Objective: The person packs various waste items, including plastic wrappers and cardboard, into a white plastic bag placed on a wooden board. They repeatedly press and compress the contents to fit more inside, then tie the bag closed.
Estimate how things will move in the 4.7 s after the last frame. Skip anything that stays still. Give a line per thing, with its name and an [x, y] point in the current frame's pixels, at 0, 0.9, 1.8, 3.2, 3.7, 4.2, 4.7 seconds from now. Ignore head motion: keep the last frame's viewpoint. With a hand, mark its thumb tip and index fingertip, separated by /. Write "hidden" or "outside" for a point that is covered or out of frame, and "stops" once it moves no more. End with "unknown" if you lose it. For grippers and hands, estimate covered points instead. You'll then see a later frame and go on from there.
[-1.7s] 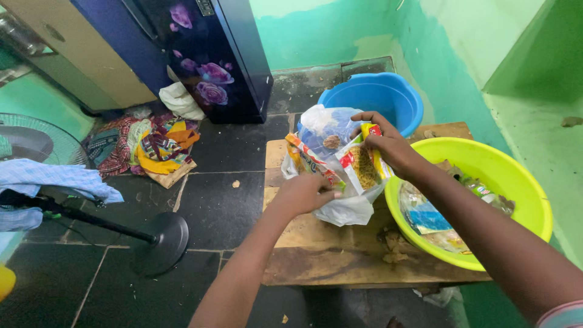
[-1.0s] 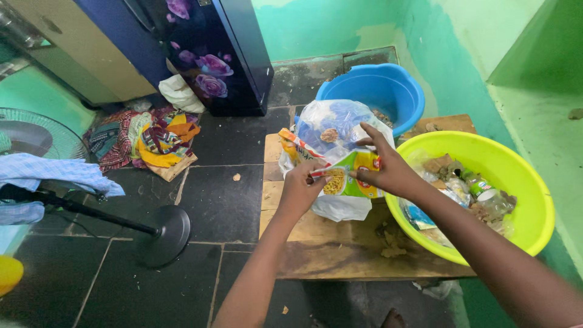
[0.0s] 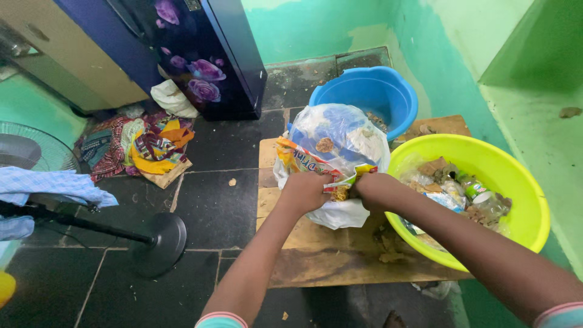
yellow-green snack packet: [349, 184] [349, 184] [349, 174] [328, 185] stops
orange and white drink wrapper: [305, 159] [305, 159] [301, 158] [323, 162] [312, 164] [305, 174] [318, 187]
crumpled clear and blue plastic bag: [337, 135] [337, 135] [337, 135] [330, 93] [323, 89] [315, 103] [314, 105]
left hand: [329, 199]/[328, 185] [330, 189]/[322, 178] [317, 193]/[300, 171] [311, 185]/[331, 123] [315, 189]/[320, 141] [303, 193]/[308, 188] [317, 191]/[323, 189]
right hand: [369, 200]/[353, 199] [375, 200]/[361, 189] [352, 196]/[357, 197] [345, 167]/[324, 131] stops

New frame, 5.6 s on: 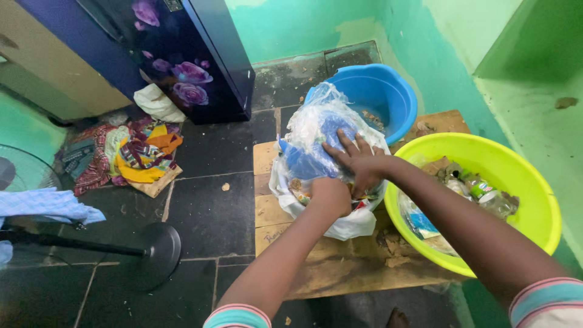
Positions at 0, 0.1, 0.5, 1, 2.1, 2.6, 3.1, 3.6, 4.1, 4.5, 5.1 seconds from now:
yellow-green snack packet: [340, 204] [340, 204] [340, 204] [331, 212] hidden hidden hidden hidden hidden hidden hidden
crumpled clear and blue plastic bag: [325, 133] [327, 131] [324, 130] [327, 128] [325, 133] [331, 134] [332, 146] [328, 152] [329, 157] stops
left hand: [345, 203]/[340, 197] [347, 201]/[339, 196] [317, 205]/[323, 196] [313, 188]/[315, 187] [331, 203]/[328, 202] [338, 149]/[328, 117] [342, 126]/[321, 131] [330, 116]/[322, 126] [334, 122]/[333, 114] [339, 119]/[331, 126] [342, 117]/[333, 119]
right hand: [358, 200]/[323, 142] [363, 204]/[325, 143] [352, 183]/[326, 144] [356, 200]/[325, 142] [351, 213]/[325, 146] [346, 213]/[332, 146] [344, 213]/[330, 144] [341, 216]/[327, 143] [342, 220]/[327, 148] [341, 215]/[329, 144] [339, 198]/[328, 149]

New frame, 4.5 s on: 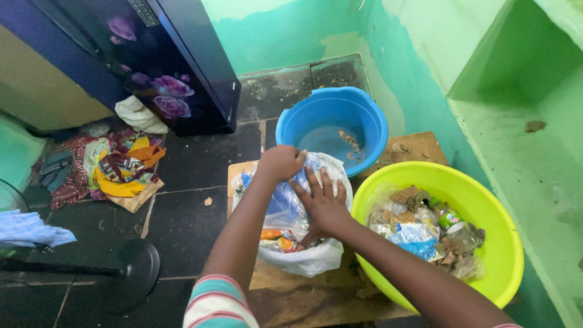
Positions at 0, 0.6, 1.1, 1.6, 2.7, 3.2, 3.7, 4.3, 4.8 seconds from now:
crumpled clear and blue plastic bag: [295, 191] [297, 191] [288, 192] [289, 195] [284, 185] [289, 183] [289, 187] [291, 184] [286, 185]
left hand: [304, 152]/[298, 157] [307, 150]/[299, 151] [313, 157]/[315, 157] [326, 158]/[316, 169] [279, 184]/[252, 166] [272, 166]/[269, 174] [278, 169]/[260, 172] [276, 169]/[266, 179] [276, 246]/[301, 193]
right hand: [304, 252]/[292, 179] [301, 234]/[291, 183] [288, 203]/[320, 161] [289, 202]/[317, 172] [289, 224]/[286, 181] [289, 222]/[287, 180] [290, 221]/[289, 181] stops

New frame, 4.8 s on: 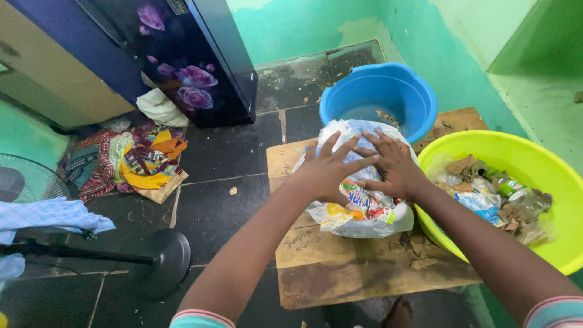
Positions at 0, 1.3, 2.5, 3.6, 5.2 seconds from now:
yellow-green snack packet: [383, 213] [383, 213] [394, 220] hidden hidden
orange and white drink wrapper: [346, 204] [360, 215] hidden [370, 208] [389, 215]
crumpled clear and blue plastic bag: [353, 153] [358, 156] [376, 156] [393, 151] [396, 167]
left hand: [345, 214]/[370, 160] [348, 222]/[360, 215] [387, 216]/[387, 200] [339, 211]/[342, 204] [383, 204]/[366, 138]
right hand: [360, 187]/[357, 149] [361, 188]/[357, 151] [363, 191]/[355, 152] [365, 185]/[355, 153] outside

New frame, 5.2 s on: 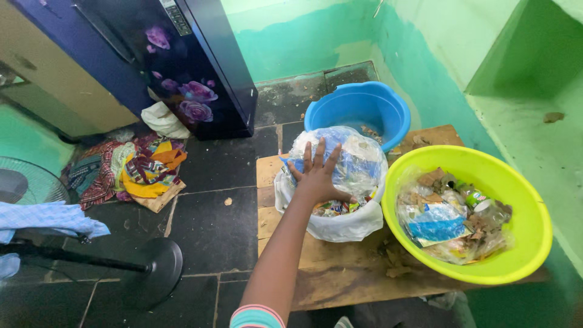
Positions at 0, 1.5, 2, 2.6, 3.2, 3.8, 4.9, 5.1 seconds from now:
crumpled clear and blue plastic bag: [341, 161] [361, 161] [361, 161] [361, 161] [334, 153] [343, 151] [332, 160] [332, 160]
blue and white plastic wrapper: [436, 224] [436, 224] [436, 224] [436, 224] [436, 224] [436, 224] [437, 222] [444, 200]
left hand: [353, 206]/[339, 145] [352, 208]/[337, 151] [367, 196]/[348, 141] [358, 202]/[339, 145] [345, 199]/[335, 150] [347, 203]/[337, 152] [356, 211]/[342, 162] [358, 211]/[343, 162]
right hand: [513, 198]/[527, 150] [348, 213]/[333, 156] [368, 195]/[341, 143] [505, 236]/[572, 55] [345, 208]/[343, 151] [349, 196]/[342, 149] [443, 224]/[429, 198] [453, 205]/[441, 194]

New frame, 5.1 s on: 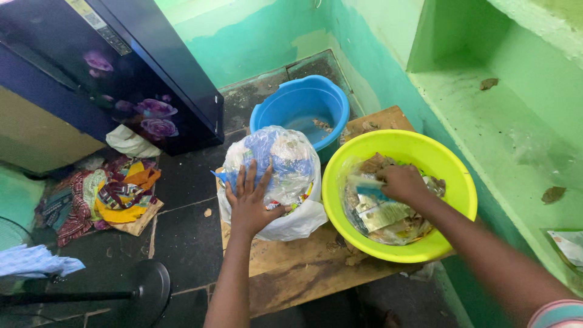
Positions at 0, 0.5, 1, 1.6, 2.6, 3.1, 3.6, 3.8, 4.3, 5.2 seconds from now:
blue and white plastic wrapper: [370, 189] [244, 158] [251, 167] [254, 154] [246, 150] stops
orange and green foil packet: [384, 215] [384, 215] [384, 215] [384, 215] [371, 194] [250, 148] [269, 163] [261, 161] [265, 165] [267, 166]
left hand: [293, 212]/[270, 168] [292, 210]/[272, 171] [244, 186]/[251, 197] [272, 179]/[261, 153] [274, 182]/[262, 156] [266, 179]/[258, 164] [258, 182]/[239, 159] [266, 186]/[261, 166] [275, 184]/[263, 157] [272, 185]/[261, 158]
right hand: [388, 189]/[378, 181] [292, 167]/[272, 152] [290, 217]/[264, 171] [282, 214]/[264, 175] [386, 180]/[375, 170] [277, 165]/[269, 158] [272, 217]/[261, 183] [271, 217]/[270, 186] [311, 171]/[303, 167] [369, 234]/[362, 196]

